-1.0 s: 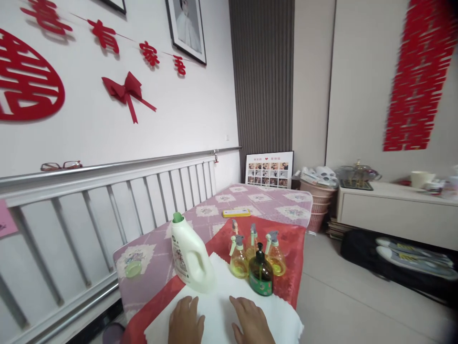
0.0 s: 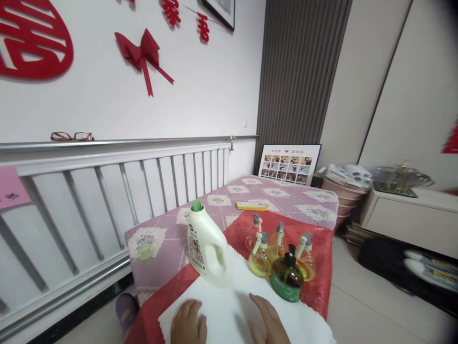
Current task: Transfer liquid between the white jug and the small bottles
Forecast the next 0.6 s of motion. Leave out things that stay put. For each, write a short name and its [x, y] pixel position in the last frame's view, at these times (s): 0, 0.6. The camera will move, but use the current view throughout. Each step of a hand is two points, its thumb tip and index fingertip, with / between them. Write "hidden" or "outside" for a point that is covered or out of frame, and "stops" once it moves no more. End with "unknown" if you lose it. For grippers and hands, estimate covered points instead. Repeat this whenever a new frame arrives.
right hand: [250, 314]/[246, 291] [220, 253]/[219, 245]

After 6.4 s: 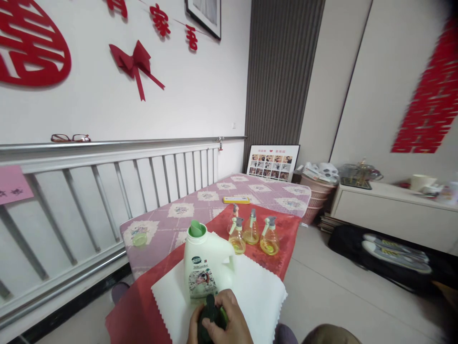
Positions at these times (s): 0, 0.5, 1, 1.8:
black pump head with tube: [210, 306] [211, 307] [211, 306] [209, 296]
right hand: [213, 321]/[209, 311] [215, 323]/[209, 291] [215, 321]/[217, 281] [212, 320]/[220, 277]

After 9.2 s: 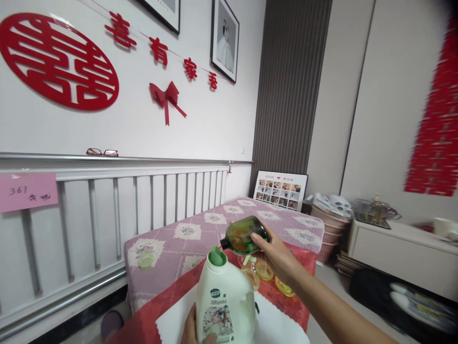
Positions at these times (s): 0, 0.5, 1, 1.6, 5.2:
right hand: [250, 231]/[252, 217] [251, 228]/[253, 215] [251, 225]/[253, 213] [251, 225]/[254, 211] [240, 237]/[241, 210]

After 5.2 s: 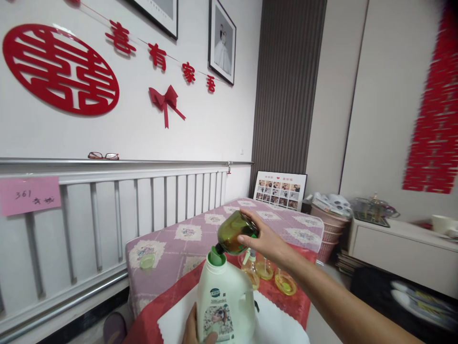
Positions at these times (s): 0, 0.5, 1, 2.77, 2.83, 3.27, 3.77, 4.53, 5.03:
dark green bottle: [237, 233] [229, 235] [231, 235] outside outside outside outside outside outside
black pump head with tube: [256, 306] [256, 306] [256, 306] [256, 306] [256, 306] [256, 306] [256, 306] [269, 296] [280, 301]
right hand: [237, 236]/[239, 210] [229, 245]/[225, 211] [230, 247]/[227, 211] outside outside outside [263, 304]/[262, 306] [264, 298]/[264, 297] [277, 309]/[278, 293]

